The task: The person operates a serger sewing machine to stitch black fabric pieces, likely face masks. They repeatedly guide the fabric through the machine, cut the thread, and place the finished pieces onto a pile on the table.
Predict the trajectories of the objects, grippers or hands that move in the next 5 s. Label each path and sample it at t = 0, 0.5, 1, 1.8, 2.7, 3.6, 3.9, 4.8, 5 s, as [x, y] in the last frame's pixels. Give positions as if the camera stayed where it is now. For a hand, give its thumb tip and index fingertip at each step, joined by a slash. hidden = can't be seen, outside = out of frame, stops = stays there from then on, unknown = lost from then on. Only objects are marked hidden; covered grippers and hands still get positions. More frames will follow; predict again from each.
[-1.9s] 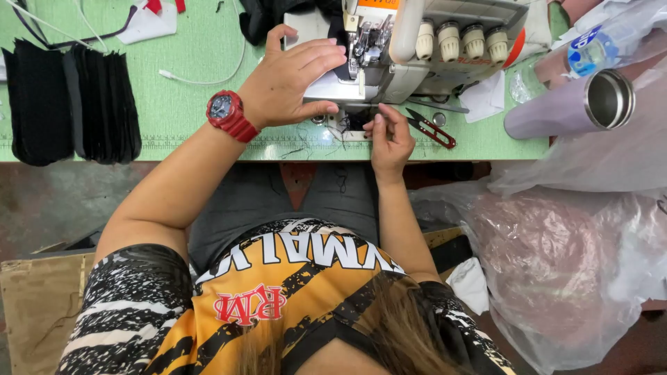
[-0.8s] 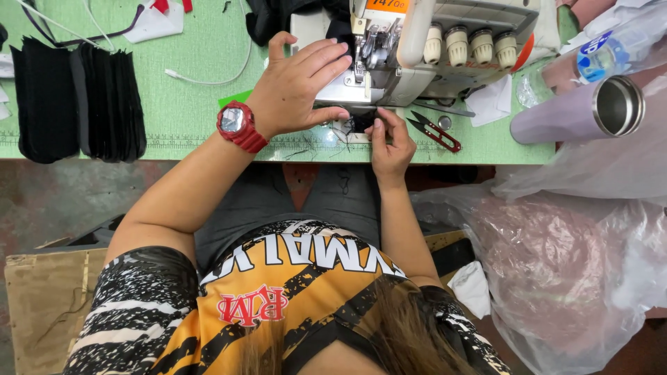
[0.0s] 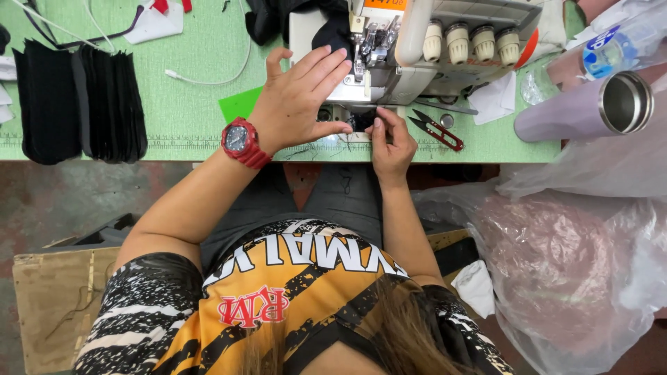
black fabric strip: [332, 32] [329, 23] [325, 32] [325, 38] [337, 70] [319, 65] [315, 69] [315, 93] [315, 95]
left hand: [355, 131]/[346, 64] [357, 129]/[343, 58] [363, 128]/[346, 64] [347, 85]/[348, 67] [331, 74]/[349, 68] [293, 51]/[315, 33] [318, 51]/[342, 61] [319, 74]/[346, 61] [320, 76]/[344, 62]
right hand: [378, 121]/[379, 110] [378, 122]/[379, 111] [378, 122]/[379, 111] [369, 121]/[367, 114] [347, 112]/[344, 78] [308, 104]/[322, 74] [312, 102]/[311, 76] [320, 105]/[319, 94] [319, 104]/[320, 93]

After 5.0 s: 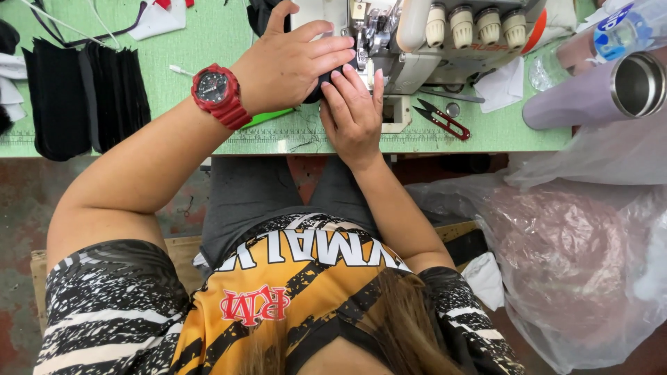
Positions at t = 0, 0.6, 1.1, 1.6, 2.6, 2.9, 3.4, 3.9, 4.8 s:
black fabric strip: [319, 86] [333, 76] [337, 92] [344, 93] [349, 85] [352, 91] [354, 89] [356, 82] [345, 26]
left hand: [323, 67]/[348, 52] [315, 62]/[349, 52] [340, 72]/[347, 61] [337, 78]/[357, 74] [341, 79]/[351, 56] [344, 81]/[355, 58] [344, 84]/[354, 60] [347, 82]/[355, 66] [347, 53]/[351, 43]
right hand: [323, 95]/[324, 85] [302, 122]/[309, 96] [321, 127]/[321, 125] [325, 127]/[321, 119] [334, 124]/[332, 114] [339, 128]/[338, 118] [343, 127]/[342, 117] [354, 105]/[356, 95] [349, 107]/[362, 87]

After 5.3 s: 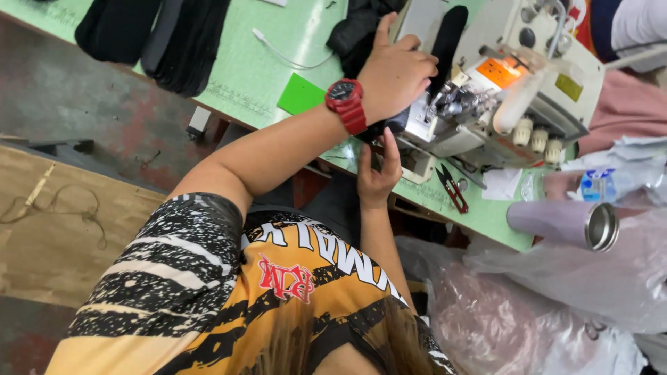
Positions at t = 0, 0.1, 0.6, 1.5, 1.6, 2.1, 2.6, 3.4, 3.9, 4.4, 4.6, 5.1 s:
black fabric strip: [447, 47] [437, 41] [428, 48] [434, 57] [434, 58] [437, 64] stops
black fabric strip: hidden hidden hidden hidden hidden hidden outside outside outside outside outside [411, 147]
bunched chain of sewn black fabric pieces: [359, 36] [359, 36] [359, 36] [359, 36] [359, 36] outside [369, 37] stops
left hand: [431, 79]/[436, 74] [427, 77]/[425, 75] [372, 148]/[395, 80] [386, 137]/[403, 117] [374, 129]/[400, 115] [390, 54]/[392, 46] outside [164, 3]/outside outside outside outside [428, 127]/[430, 123]
right hand: [366, 146]/[389, 133] [364, 146]/[386, 132] [366, 145]/[390, 128] [371, 146]/[385, 132] [373, 148]/[385, 135] [369, 151]/[372, 140] [368, 148]/[370, 137] [368, 149]/[367, 141] [370, 150]/[368, 144] [388, 157]/[385, 151] [376, 155]/[380, 142] [401, 156]/[450, 138]

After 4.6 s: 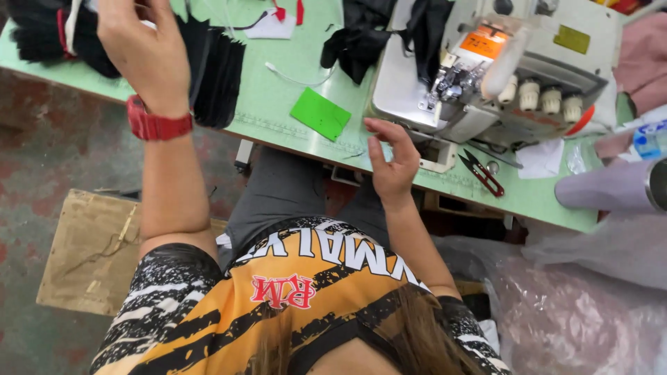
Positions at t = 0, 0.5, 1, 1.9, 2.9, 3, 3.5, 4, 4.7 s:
black fabric strip: [167, 16] [410, 125] [419, 133] [427, 108] [436, 88] [435, 88] [440, 65] [437, 56] [428, 52]
left hand: outside/[150, 12] [420, 102]/[423, 99] [425, 119]/[431, 103] [420, 134]/[429, 123] [422, 141]/[432, 118] [420, 141]/[432, 115] [423, 132]/[436, 99] [422, 134]/[436, 85] [422, 142]/[432, 86]
right hand: [371, 137]/[372, 124] [402, 137]/[451, 111] [418, 148]/[417, 139] [420, 145]/[421, 136] [427, 130]/[429, 122] [428, 131]/[429, 122] [439, 149]/[438, 143] [431, 149]/[432, 141] [428, 148]/[429, 140]

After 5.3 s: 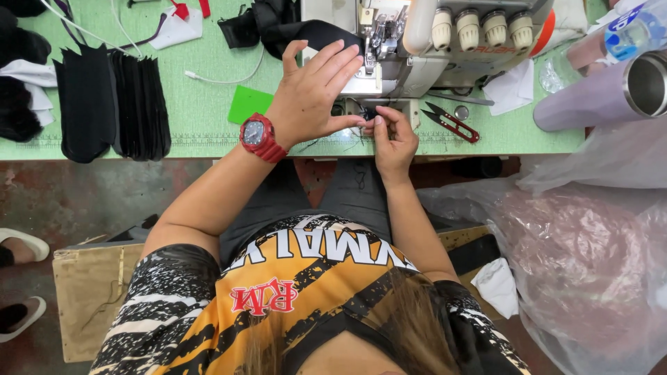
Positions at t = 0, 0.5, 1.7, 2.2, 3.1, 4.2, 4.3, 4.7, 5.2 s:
black fabric strip: [318, 35] [317, 41] [340, 56] [331, 77] [334, 76] [324, 75] [335, 69] [327, 77] [332, 78]
bunched chain of sewn black fabric pieces: [250, 25] [250, 25] [250, 25] [250, 25] [250, 25] [267, 89] [273, 85] [268, 111] [268, 111]
left hand: [370, 123]/[358, 59] [370, 115]/[355, 52] [315, 49]/[341, 50] [336, 65]/[353, 58] [338, 68]/[357, 53] [253, 58]/[258, 42] [243, 42]/[233, 16] [331, 47]/[348, 59] [331, 62]/[353, 57]
right hand: [379, 118]/[377, 110] [378, 119]/[376, 110] [315, 100]/[320, 73] [325, 97]/[321, 89] [322, 121]/[331, 100] [309, 121]/[312, 92] [306, 116]/[310, 82] [300, 114]/[308, 76] [302, 114]/[304, 90]

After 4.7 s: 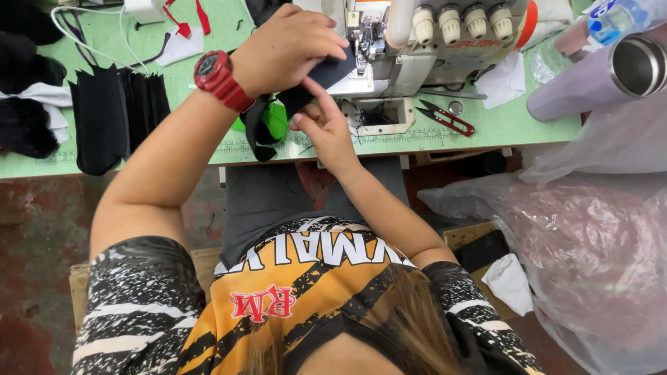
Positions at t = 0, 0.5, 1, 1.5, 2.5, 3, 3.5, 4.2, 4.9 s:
black fabric strip: [321, 79] [326, 79] [331, 85] [332, 91] [344, 95] [354, 97] [350, 56] [335, 30] [306, 4]
bunched chain of sewn black fabric pieces: [261, 112] [261, 112] [261, 112] [261, 112] [261, 112] [261, 112] [261, 112] [261, 112] [192, 98]
left hand: [323, 51]/[340, 60] [324, 65]/[344, 59] [328, 78]/[345, 61] [331, 81]/[354, 79] [340, 92]/[349, 66] [351, 96]/[353, 69] [349, 97]/[355, 82] [341, 57]/[345, 49] [285, 98]/[266, 55]
right hand: [297, 116]/[304, 79] [300, 115]/[300, 93] [308, 119]/[306, 105] [312, 123]/[310, 114] [333, 133]/[331, 124] [347, 137]/[347, 127] [358, 103]/[357, 95] [339, 122]/[343, 105] [270, 85]/[267, 65]

